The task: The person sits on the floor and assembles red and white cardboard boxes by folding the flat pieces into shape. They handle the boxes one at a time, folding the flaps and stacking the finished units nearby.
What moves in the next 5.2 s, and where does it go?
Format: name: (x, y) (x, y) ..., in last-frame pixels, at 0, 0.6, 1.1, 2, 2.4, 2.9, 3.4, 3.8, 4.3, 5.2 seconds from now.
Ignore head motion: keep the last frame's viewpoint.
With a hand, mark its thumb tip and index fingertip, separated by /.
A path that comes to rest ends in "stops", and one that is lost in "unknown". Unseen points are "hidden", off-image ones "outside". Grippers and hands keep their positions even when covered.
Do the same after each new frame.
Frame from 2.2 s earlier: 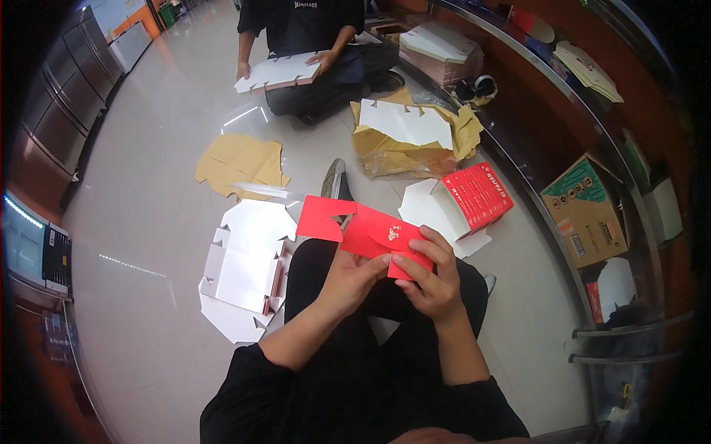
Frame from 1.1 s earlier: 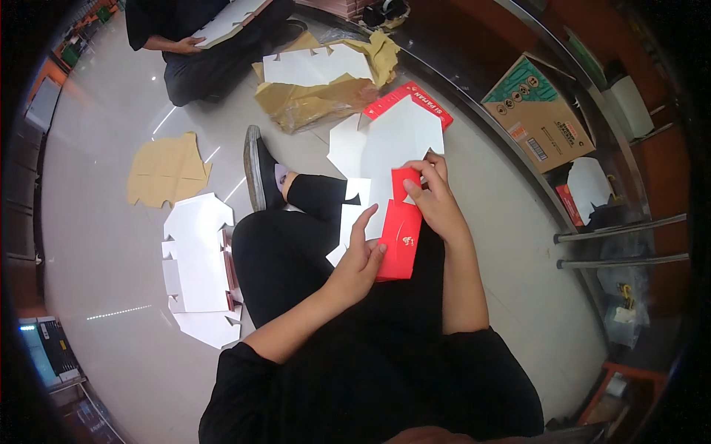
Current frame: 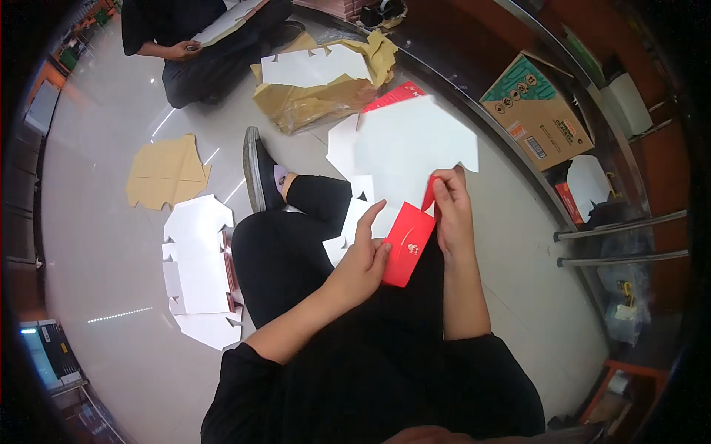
red and white cardboard box: (400, 205) (390, 223) (411, 193) (385, 216) (367, 218) (389, 239) (401, 233) (371, 195) (359, 196) (227, 166)
stack of nested red boxes: (397, 97) (397, 97) (397, 97) (397, 97) (397, 97) (397, 97) (397, 97) (397, 97) (397, 97) (399, 125)
left hand: (388, 247)/(381, 205) (385, 252)/(377, 202) (354, 262)/(349, 195) (380, 247)/(382, 235) (375, 251)/(373, 251) (409, 262)/(418, 258) (395, 233)/(408, 230) (357, 205)/(362, 175) (325, 194)/(344, 177) (235, 210)/(220, 186)
right hand: (428, 186)/(424, 184) (403, 230)/(403, 223) (480, 182)/(459, 177) (444, 199)/(448, 194) (421, 219)/(428, 205) (421, 235)/(428, 228) (461, 215)/(465, 193) (395, 239)/(424, 188) (397, 240)/(390, 220) (397, 162)/(410, 126)

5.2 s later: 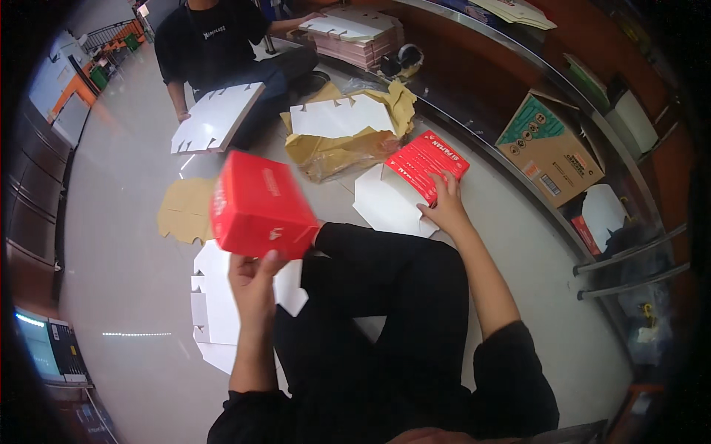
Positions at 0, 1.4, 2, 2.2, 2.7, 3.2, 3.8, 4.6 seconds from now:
red and white cardboard box: (262, 213) (294, 243) (393, 262) (393, 265) (393, 263) (392, 278) (392, 275) (422, 256)
stack of nested red boxes: (417, 175) (456, 274) (452, 320) (447, 317) (446, 312) (446, 314) (450, 310) (450, 304)
left hand: (269, 253)/(256, 231) (305, 283)/(302, 268) (386, 304)/(400, 296) (385, 301)/(398, 299) (414, 238)/(417, 211) (415, 262)/(419, 251) (409, 251)/(413, 239) (383, 260)/(399, 267)
right hand: (416, 209)/(427, 175) (431, 292)/(427, 276) (441, 305)/(447, 261) (450, 265)/(449, 240) (444, 261)/(436, 239) (438, 273)/(439, 249) (446, 241)/(443, 245) (472, 222)/(461, 235)

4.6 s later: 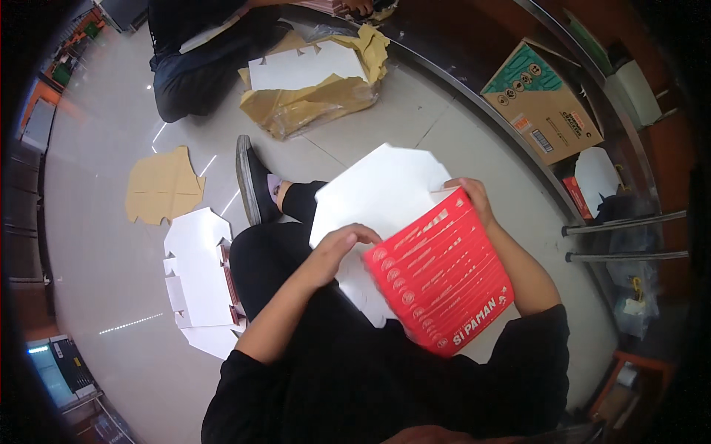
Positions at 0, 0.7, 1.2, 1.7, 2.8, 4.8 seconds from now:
red and white cardboard box: (402, 220) (413, 212) (419, 233) (412, 235) stops
stack of nested red boxes: (435, 275) (442, 273) (453, 284) (438, 286) stops
red and white cardboard box: (200, 275) (200, 275) (200, 275) (200, 275) (171, 271) (286, 196)
left hand: (356, 229)/(376, 234) (360, 239)/(381, 246) (393, 281)/(402, 279) (281, 250)/(269, 232) (141, 275)/(142, 261) (295, 238)/(286, 202)
right hand: (460, 180)/(446, 194) (462, 176)/(457, 194) (446, 166)/(449, 183) (353, 208)/(354, 211) (338, 246)/(329, 240) (359, 213)/(344, 166)

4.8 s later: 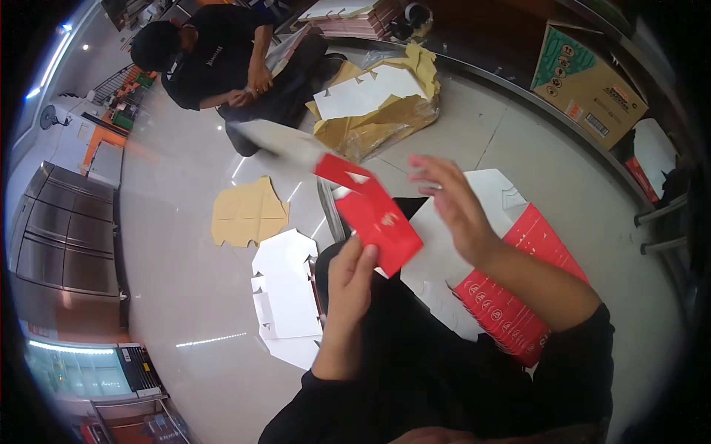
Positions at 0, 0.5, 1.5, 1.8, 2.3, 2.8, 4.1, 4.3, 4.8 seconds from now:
red and white cardboard box: (361, 209) (411, 230) (409, 235) (404, 241) (383, 234) (334, 223) (363, 213) (343, 201) (357, 217)
left hand: (372, 245)/(363, 215) (404, 256)/(373, 214) (404, 262)/(374, 216) (389, 261)/(359, 213) (310, 326)/(320, 278) (260, 269)/(260, 240) (344, 244)/(345, 229) (312, 247)/(309, 223) (341, 252)/(338, 220)
right hand: (423, 215)/(406, 177) (419, 217)/(410, 190) (414, 239)/(407, 229) (415, 229)/(413, 216) (437, 177)/(428, 184) (447, 161)/(426, 166) (399, 244)/(389, 192) (398, 284)/(370, 250) (397, 283)/(387, 267)

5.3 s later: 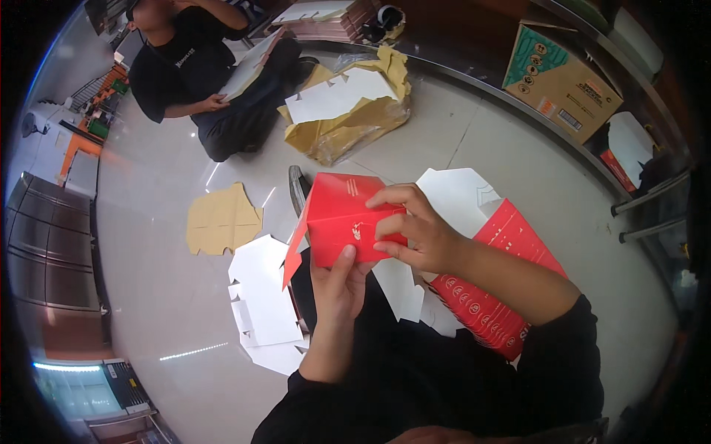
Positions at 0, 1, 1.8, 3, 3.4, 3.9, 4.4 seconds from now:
red and white cardboard box: (350, 222) (338, 232) (363, 247) (359, 233) (362, 234) (332, 209) (420, 209)
left hand: (344, 245)/(338, 216) (344, 244)/(319, 222) (377, 282)/(379, 268) (364, 264)/(360, 238) (362, 266)/(367, 243) (356, 244)/(317, 216) (392, 285)/(390, 245)
right hand: (381, 251)/(380, 235) (382, 257)/(360, 240) (388, 240)/(365, 204) (386, 215)/(389, 200) (383, 223)/(381, 212) (390, 250)/(378, 242) (374, 302)/(367, 303)

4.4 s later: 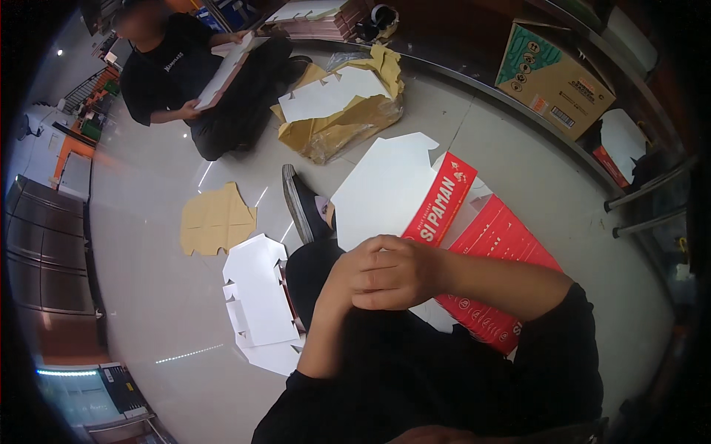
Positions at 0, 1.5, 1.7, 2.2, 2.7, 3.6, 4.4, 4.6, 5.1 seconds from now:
red and white cardboard box: (413, 205) (416, 226) (420, 229) (419, 247) (419, 241) (414, 244) (416, 245) (423, 245) (430, 240)
left hand: (387, 282)/(384, 242) (414, 184)/(407, 156) (449, 199)/(455, 192) (453, 222)/(457, 215) (443, 211)/(443, 200) (441, 212)/(441, 206) (444, 210)/(445, 200) (425, 206)/(428, 187) (459, 196)/(464, 189)
right hand: (370, 299)/(363, 299) (470, 217)/(471, 200) (473, 199)/(473, 197) (468, 196)/(467, 202) (466, 192)/(467, 203) (452, 189)/(460, 208) (455, 190)/(462, 208) (460, 191)/(466, 208) (464, 189)/(457, 206)

